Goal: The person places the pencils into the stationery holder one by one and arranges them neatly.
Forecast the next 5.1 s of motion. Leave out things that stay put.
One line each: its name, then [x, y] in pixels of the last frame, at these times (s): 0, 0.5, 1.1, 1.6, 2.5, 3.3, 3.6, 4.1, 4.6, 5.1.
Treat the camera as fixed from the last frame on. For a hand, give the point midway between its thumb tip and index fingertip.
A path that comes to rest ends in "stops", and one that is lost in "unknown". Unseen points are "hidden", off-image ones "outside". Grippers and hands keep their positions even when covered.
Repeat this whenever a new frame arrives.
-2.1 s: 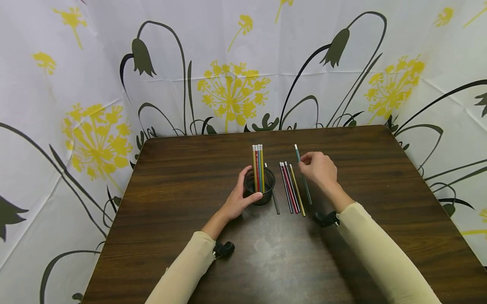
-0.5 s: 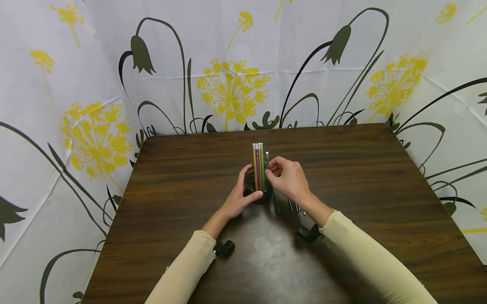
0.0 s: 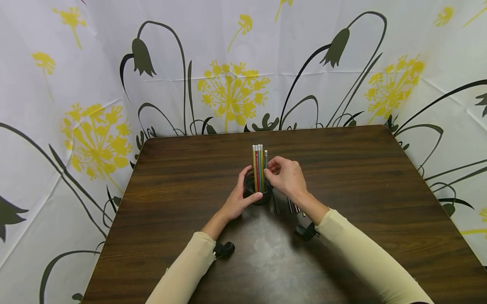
yellow pencil: [298, 190] [298, 190] [298, 190] [298, 190] [298, 190] [299, 191] [301, 193] [304, 190] [294, 168] [269, 160]
right hand: [257, 169] [257, 165] [256, 164] [256, 163] [282, 166] [286, 180] [287, 181] [291, 177] [282, 156] [262, 152]

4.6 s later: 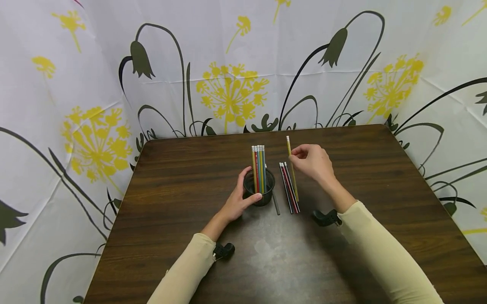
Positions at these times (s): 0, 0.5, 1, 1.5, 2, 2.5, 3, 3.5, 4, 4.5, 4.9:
yellow pencil: [293, 169] [268, 160] [257, 176] [254, 178] [254, 176] [254, 173] stops
right hand: [281, 156] [261, 152] [247, 170] [245, 174] [244, 171] [244, 167] [244, 166] [243, 166] [248, 162] [275, 163] [281, 175]

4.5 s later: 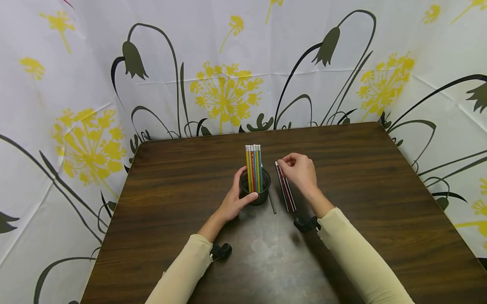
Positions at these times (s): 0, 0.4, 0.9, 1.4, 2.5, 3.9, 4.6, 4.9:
dark blue pencil: [289, 189] [289, 189] [289, 189] [291, 188] [282, 154] [264, 175] [264, 172] [263, 170]
right hand: [270, 162] [276, 174] [276, 176] [277, 176] [275, 144] [254, 170] [255, 166] [254, 165]

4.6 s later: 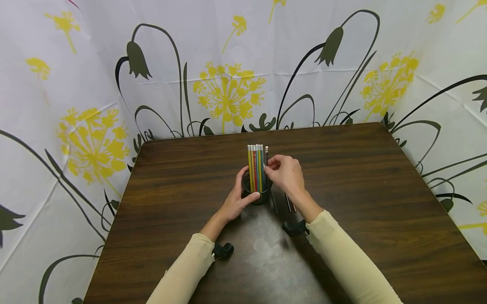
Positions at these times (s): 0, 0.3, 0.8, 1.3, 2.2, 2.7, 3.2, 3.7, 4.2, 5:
red pencil: [287, 190] [287, 190] [287, 190] [287, 190] [287, 190] [287, 187] [292, 189] [294, 181] [282, 156] [261, 173]
right hand: [257, 166] [256, 165] [255, 164] [255, 164] [274, 175] [276, 176] [278, 178] [283, 168] [274, 146] [254, 167]

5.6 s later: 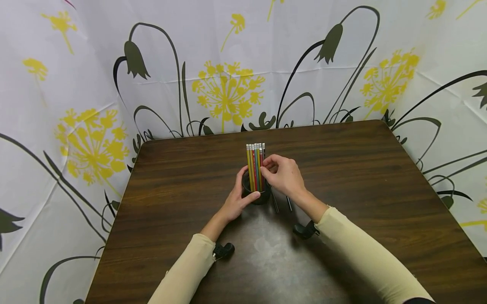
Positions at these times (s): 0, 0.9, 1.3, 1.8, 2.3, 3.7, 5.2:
glossy dark pencil: [289, 202] [289, 202] [289, 202] [289, 202] [289, 202] [286, 187] [262, 170]
right hand: [253, 167] [253, 165] [253, 164] [253, 165] [265, 159] [272, 172] [257, 161]

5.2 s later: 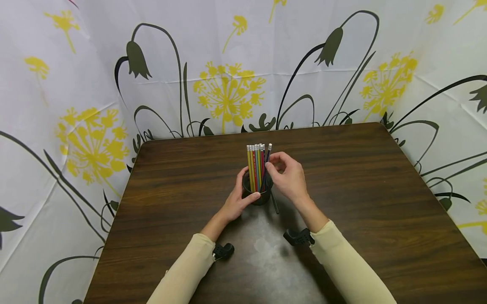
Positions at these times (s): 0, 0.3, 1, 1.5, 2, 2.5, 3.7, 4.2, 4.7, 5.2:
black pencil: [272, 192] [272, 192] [272, 192] [272, 192] [272, 192] [272, 192] [272, 192] [282, 184] [285, 160] [275, 144]
right hand: [258, 161] [253, 167] [251, 166] [251, 164] [251, 164] [252, 164] [260, 176] [264, 177] [271, 155] [260, 143]

